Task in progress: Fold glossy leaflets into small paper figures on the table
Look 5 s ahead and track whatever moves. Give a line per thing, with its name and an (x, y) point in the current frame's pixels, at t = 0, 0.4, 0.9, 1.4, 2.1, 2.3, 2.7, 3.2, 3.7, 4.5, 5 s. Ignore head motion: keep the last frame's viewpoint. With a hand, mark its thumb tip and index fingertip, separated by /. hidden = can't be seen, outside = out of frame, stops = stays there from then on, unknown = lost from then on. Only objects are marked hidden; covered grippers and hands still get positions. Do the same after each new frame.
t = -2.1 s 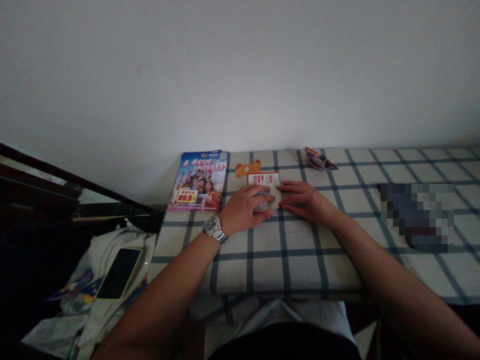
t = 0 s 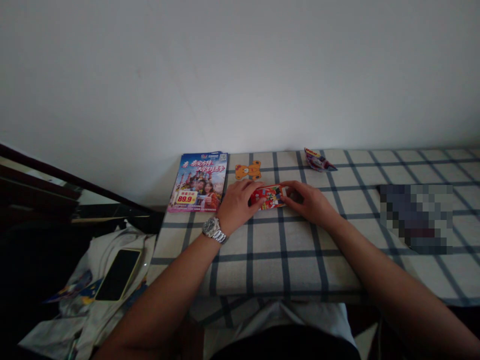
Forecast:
left hand: (263, 199)/(264, 186) (263, 200)/(263, 185) (267, 202)/(267, 189) (267, 203)/(268, 193) (266, 199)/(266, 198) (265, 199)/(265, 198) (264, 198)/(267, 193) (264, 198)/(265, 194) stops

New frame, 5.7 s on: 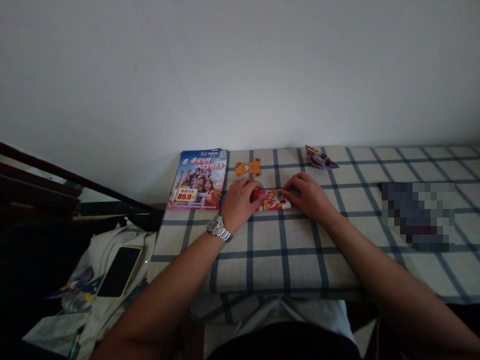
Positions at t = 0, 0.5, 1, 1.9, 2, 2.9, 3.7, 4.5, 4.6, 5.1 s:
left hand: (263, 195)/(262, 191) (264, 195)/(266, 191) (265, 196)/(269, 190) (265, 196)/(269, 193) (265, 196)/(270, 193) (265, 197)/(272, 195) (272, 203)/(271, 198) stops
right hand: (284, 192)/(285, 191) (284, 191)/(284, 190) (284, 192)/(286, 193) (281, 197)/(277, 198) (281, 198)/(277, 199) (279, 201)/(277, 200) (278, 202)/(279, 201) (276, 205)/(280, 202) stops

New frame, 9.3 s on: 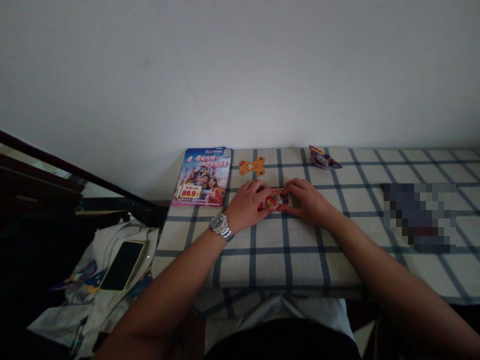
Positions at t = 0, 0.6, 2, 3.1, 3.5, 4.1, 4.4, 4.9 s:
left hand: (274, 207)/(273, 196) (269, 207)/(273, 198) (260, 209)/(277, 198) (258, 210)/(279, 198) (265, 210)/(276, 197) (271, 210)/(276, 194) (272, 208)/(274, 193) (265, 197)/(273, 187)
right hand: (280, 209)/(281, 197) (279, 208)/(282, 198) (279, 208)/(282, 198) (279, 208)/(282, 198) (280, 208)/(282, 199) (284, 201)/(279, 191) (286, 198)/(281, 188) (284, 202)/(277, 193)

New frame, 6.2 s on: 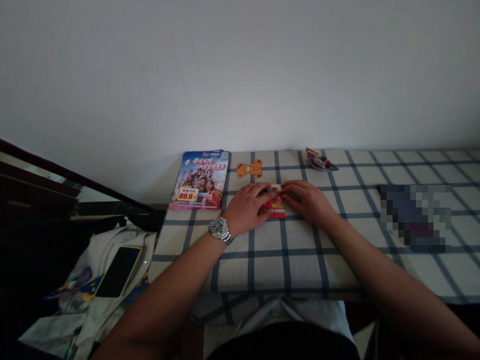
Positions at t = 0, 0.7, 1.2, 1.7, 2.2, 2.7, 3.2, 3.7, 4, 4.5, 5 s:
right hand: (284, 197)/(280, 195) (283, 197)/(284, 198) (284, 211)/(283, 199) (286, 204)/(284, 199) (284, 198)/(284, 198) (284, 190)/(283, 193) (284, 185)/(284, 187) (286, 182)/(286, 185) (285, 185)/(284, 187) (284, 191)/(284, 189) (286, 205)/(285, 199)

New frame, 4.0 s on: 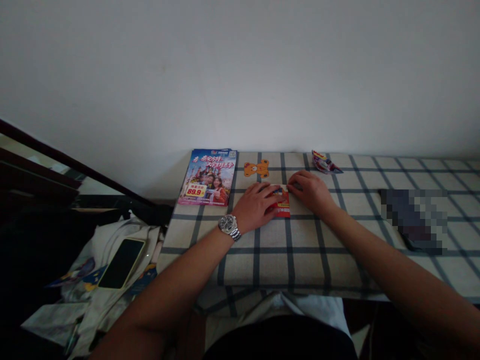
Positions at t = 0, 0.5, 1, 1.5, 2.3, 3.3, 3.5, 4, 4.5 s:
left hand: (277, 209)/(287, 199) (278, 209)/(286, 198) (278, 209)/(285, 198) (278, 209)/(285, 198) (278, 209)/(286, 197) (277, 210)/(284, 191) stops
right hand: (289, 185)/(288, 187) (289, 192)/(288, 189) (290, 205)/(289, 199) (290, 215)/(285, 197) (290, 213)/(286, 199) (293, 191)/(285, 188) (292, 192)/(285, 186) (288, 198)/(281, 188) (285, 202)/(276, 189)

